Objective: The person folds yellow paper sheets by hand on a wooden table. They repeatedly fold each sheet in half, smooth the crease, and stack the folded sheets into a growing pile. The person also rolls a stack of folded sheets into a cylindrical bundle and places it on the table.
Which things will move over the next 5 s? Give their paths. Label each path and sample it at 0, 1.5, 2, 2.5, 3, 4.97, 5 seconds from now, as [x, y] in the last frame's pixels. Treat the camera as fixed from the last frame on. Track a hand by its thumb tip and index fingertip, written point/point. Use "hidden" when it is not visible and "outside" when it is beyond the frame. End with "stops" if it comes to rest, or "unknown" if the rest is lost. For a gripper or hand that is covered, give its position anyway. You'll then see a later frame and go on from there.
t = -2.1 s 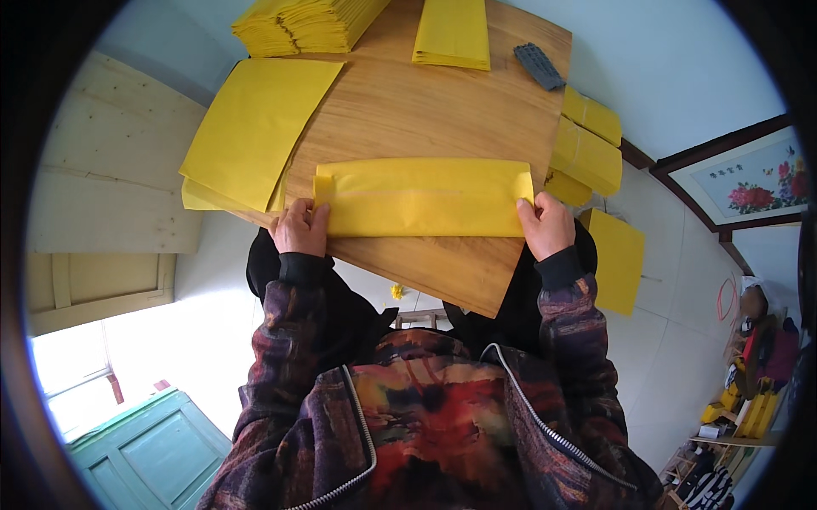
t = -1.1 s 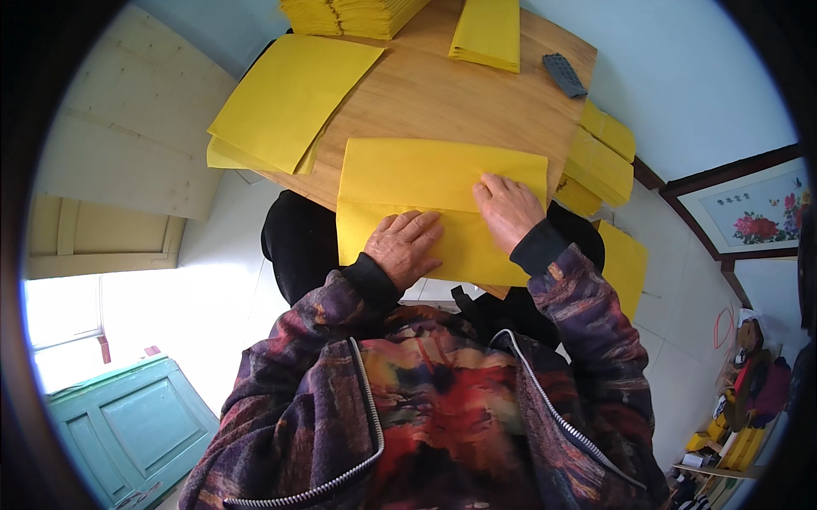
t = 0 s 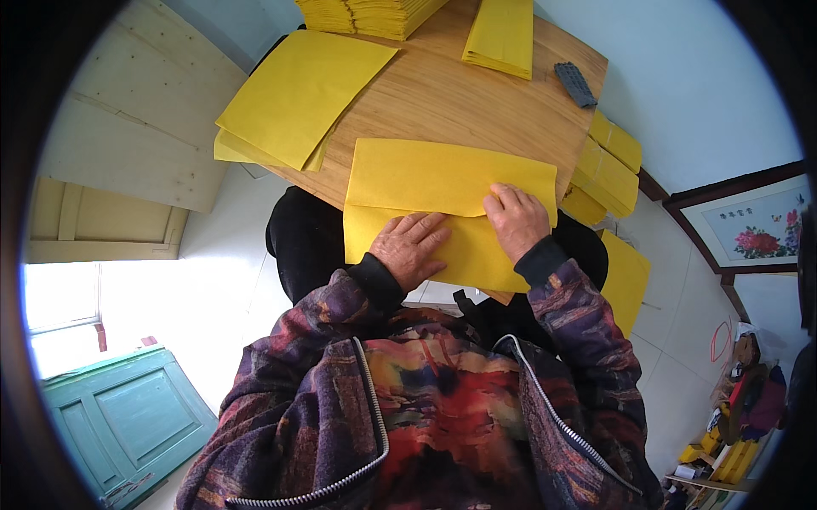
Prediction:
right hand: [495, 208]/[495, 206] [396, 192]/[420, 150] [517, 197]/[558, 168] [500, 183]/[530, 153] [547, 205]/[553, 204] [547, 258]/[535, 238] [546, 256]/[536, 238]

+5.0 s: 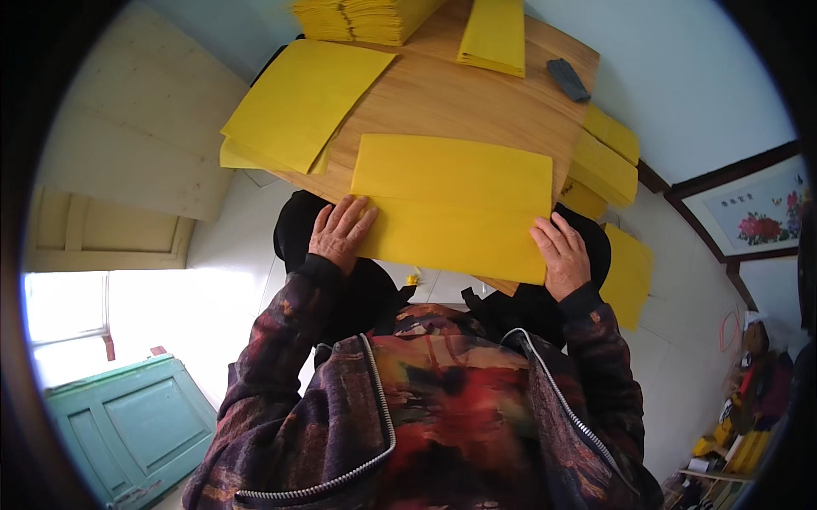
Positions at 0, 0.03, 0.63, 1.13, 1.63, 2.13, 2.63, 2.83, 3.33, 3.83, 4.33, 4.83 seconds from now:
folded yellow paper bundle: [453, 207] [454, 205] [451, 195] [453, 184] stops
left hand: [362, 242]/[379, 211] [356, 235]/[374, 208] [343, 233]/[361, 210] [358, 208]/[356, 196] [356, 189]/[340, 200] [357, 186]/[338, 200] [363, 189]/[347, 197] [365, 190]/[349, 195] [357, 191]/[340, 199] [358, 190]/[340, 199] [358, 189]/[341, 197] [357, 189]/[346, 193]
right hand: [550, 250]/[537, 231] [549, 248]/[537, 231] [549, 245]/[545, 234] [553, 218]/[555, 217] [543, 199]/[554, 214] [542, 204]/[551, 220] [546, 203]/[556, 220] [547, 204]/[556, 221] [544, 204]/[551, 221] [548, 201]/[558, 212] [450, 192]/[462, 160] [481, 186]/[496, 152]

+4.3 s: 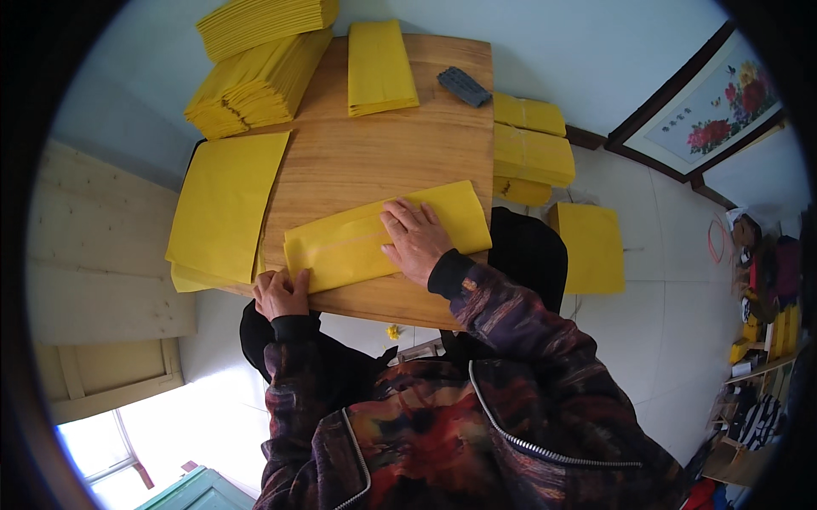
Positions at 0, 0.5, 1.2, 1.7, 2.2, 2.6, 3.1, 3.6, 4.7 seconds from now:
left hand: [303, 275]/[291, 288] [303, 276]/[294, 283] [307, 278]/[299, 284] [420, 235]/[410, 203] [342, 267]/[316, 239] [339, 272]/[314, 242] [345, 265]/[319, 237] [347, 261]/[323, 236] [330, 249]/[305, 224]
right hand: [386, 249]/[385, 214] [414, 231]/[416, 192] [416, 231]/[416, 189] [411, 233]/[411, 194] [396, 240]/[403, 201] [378, 259]/[390, 209] [369, 264]/[364, 223] [432, 224]/[441, 180] [443, 220]/[462, 180]

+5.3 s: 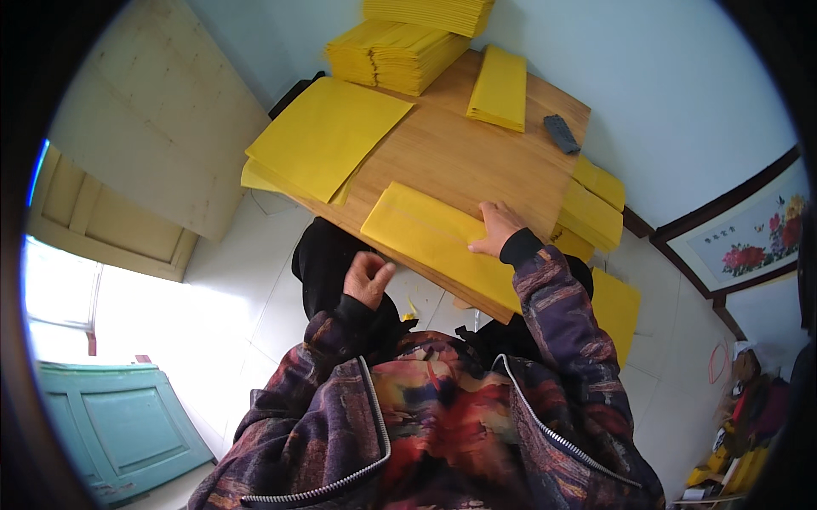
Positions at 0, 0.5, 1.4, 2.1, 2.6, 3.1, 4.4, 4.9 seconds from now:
folded yellow paper bundle: [449, 245] [430, 243] [476, 150] [453, 229] [458, 231] [454, 234] [457, 215] [459, 212]
left hand: [393, 265]/[384, 260] [418, 260]/[419, 251] [439, 203]/[442, 186] [469, 251]/[480, 258] [414, 235]/[420, 210] [415, 243]/[412, 210] [421, 214]/[418, 183] [419, 214]/[409, 185]
right hand: [475, 244]/[484, 213] [455, 239]/[463, 234] [487, 210]/[487, 193] [481, 224]/[477, 209] [433, 237]/[430, 221] [445, 249]/[470, 213] [480, 223]/[500, 192] [483, 222]/[502, 192]

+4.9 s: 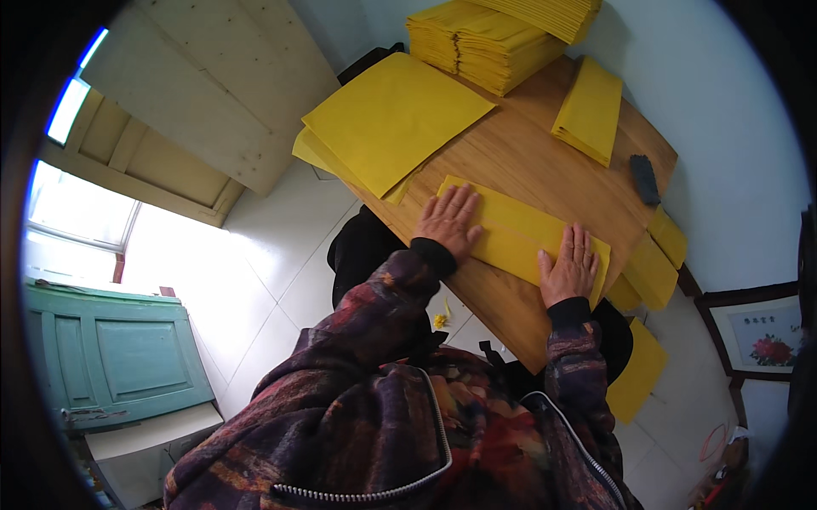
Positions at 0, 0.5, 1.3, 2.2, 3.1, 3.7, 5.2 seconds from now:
folded yellow paper bundle: [520, 237] [526, 240] [524, 249] [532, 269] [611, 158] [590, 107] [585, 111]
left hand: [477, 228]/[474, 194] [447, 218]/[446, 185] [454, 229]/[447, 204] [480, 264]/[480, 258] [576, 177]/[588, 157] [576, 112]/[575, 103] [563, 106]/[565, 100]
right hand: [542, 254]/[570, 227] [455, 232]/[478, 201] [584, 295]/[596, 290] [544, 328]/[555, 325] [618, 189]/[621, 181] [600, 124]/[601, 123] [599, 126]/[602, 130]

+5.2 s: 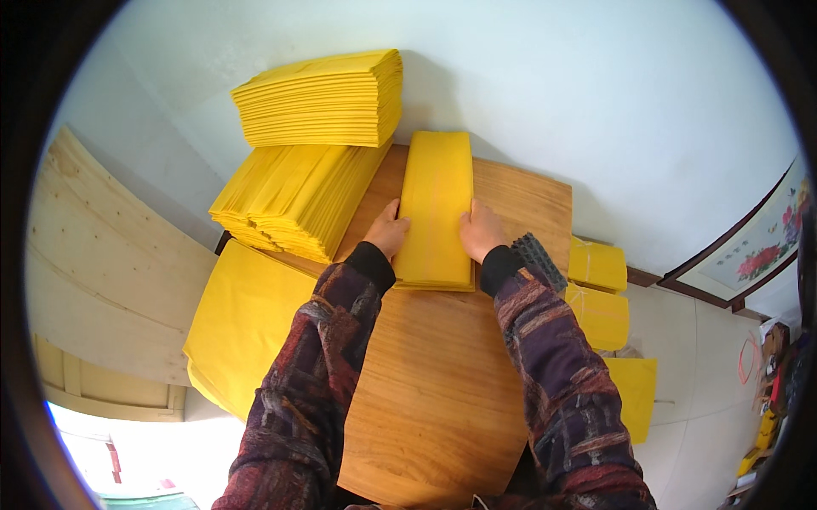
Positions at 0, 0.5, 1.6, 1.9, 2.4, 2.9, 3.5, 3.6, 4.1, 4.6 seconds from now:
left hand: [410, 218]/[412, 202] [412, 253]/[401, 234] [261, 412]/[260, 406] [256, 409]/[255, 402] [242, 414]/[240, 408] [222, 382]/[222, 376] [245, 381]/[246, 370] [250, 382]/[251, 371] [248, 397]/[250, 378] [253, 382]/[252, 378]
right hand: [461, 214]/[469, 213] [480, 221]/[491, 203] [291, 404]/[284, 398] [327, 390]/[321, 379] [556, 265]/[559, 264] [570, 244]/[583, 246] [298, 395]/[281, 386] [297, 393]/[283, 387] [290, 385]/[288, 381] [286, 386]/[269, 373]

